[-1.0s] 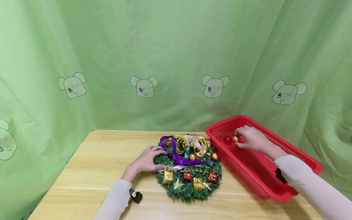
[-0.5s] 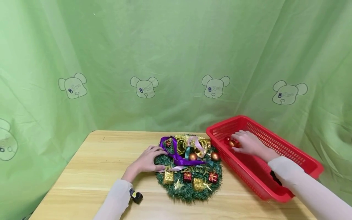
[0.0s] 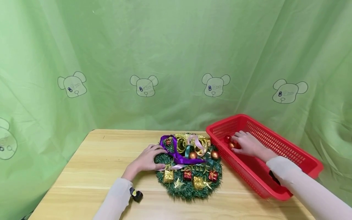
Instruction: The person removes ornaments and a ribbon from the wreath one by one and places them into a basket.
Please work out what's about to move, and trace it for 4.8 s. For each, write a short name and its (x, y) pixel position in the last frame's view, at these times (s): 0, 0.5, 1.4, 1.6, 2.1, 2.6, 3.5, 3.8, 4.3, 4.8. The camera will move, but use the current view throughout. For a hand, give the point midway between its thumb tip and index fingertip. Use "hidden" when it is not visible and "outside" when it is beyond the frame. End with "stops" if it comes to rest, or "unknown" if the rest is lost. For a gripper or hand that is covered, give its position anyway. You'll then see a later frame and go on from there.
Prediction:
right hand: (239, 145) (240, 146) (240, 144) (240, 143) (237, 136) (228, 130) (211, 137) (206, 141) (201, 148) (199, 153)

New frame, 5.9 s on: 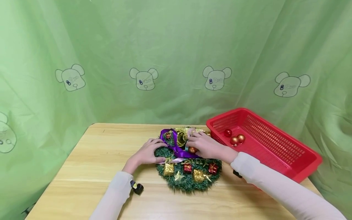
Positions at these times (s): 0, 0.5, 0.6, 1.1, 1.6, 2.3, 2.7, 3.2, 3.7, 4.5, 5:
gold ball ornament: (193, 149) (193, 149) (193, 149) (192, 147) (192, 146) (194, 140) (199, 135) (207, 128) (215, 124) (232, 114) (246, 113)
right hand: (199, 148) (200, 149) (200, 148) (199, 148) (199, 146) (201, 140) (205, 135) (214, 128) (223, 123) (239, 114) (253, 114)

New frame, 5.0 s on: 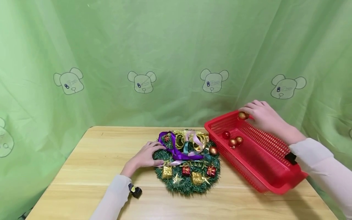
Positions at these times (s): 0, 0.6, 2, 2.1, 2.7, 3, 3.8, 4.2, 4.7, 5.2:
gold ball ornament: (243, 115) (245, 119) (245, 132) (245, 133) (245, 136) (245, 137) (244, 138) (244, 139) stops
right hand: (250, 116) (252, 121) (251, 133) (250, 133) (250, 136) (250, 136) (249, 136) (249, 135) (246, 133) (236, 126)

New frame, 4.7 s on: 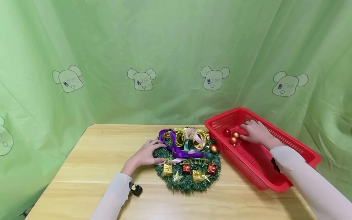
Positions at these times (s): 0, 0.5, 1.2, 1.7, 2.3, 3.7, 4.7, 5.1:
gold ball ornament: (213, 149) (213, 149) (213, 149) (213, 149) (213, 147) hidden (207, 148) (205, 145)
right hand: (247, 131) (236, 124) (217, 132) (214, 139) (214, 145) (218, 146) (213, 148) (211, 144)

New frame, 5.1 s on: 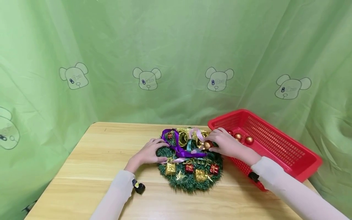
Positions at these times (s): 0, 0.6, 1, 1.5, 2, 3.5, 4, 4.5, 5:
gold ball ornament: (208, 145) (207, 140) (208, 136) (209, 130) (218, 123) (230, 136) stops
right hand: (214, 144) (214, 140) (214, 137) (216, 130) (225, 124) (237, 136) (235, 139) (236, 139) (232, 133)

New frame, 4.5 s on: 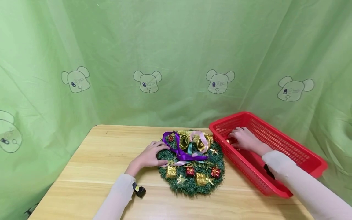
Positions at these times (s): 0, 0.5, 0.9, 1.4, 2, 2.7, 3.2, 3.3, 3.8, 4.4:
pink satin ribbon: (204, 140) (204, 140) (204, 140) (204, 140) (204, 141) (204, 141) (203, 141) (201, 141) (207, 136) (218, 131)
right hand: (237, 141) (234, 135) (225, 131) (215, 135) (210, 136) (211, 138) (215, 130) (217, 127) (229, 114) (238, 106)

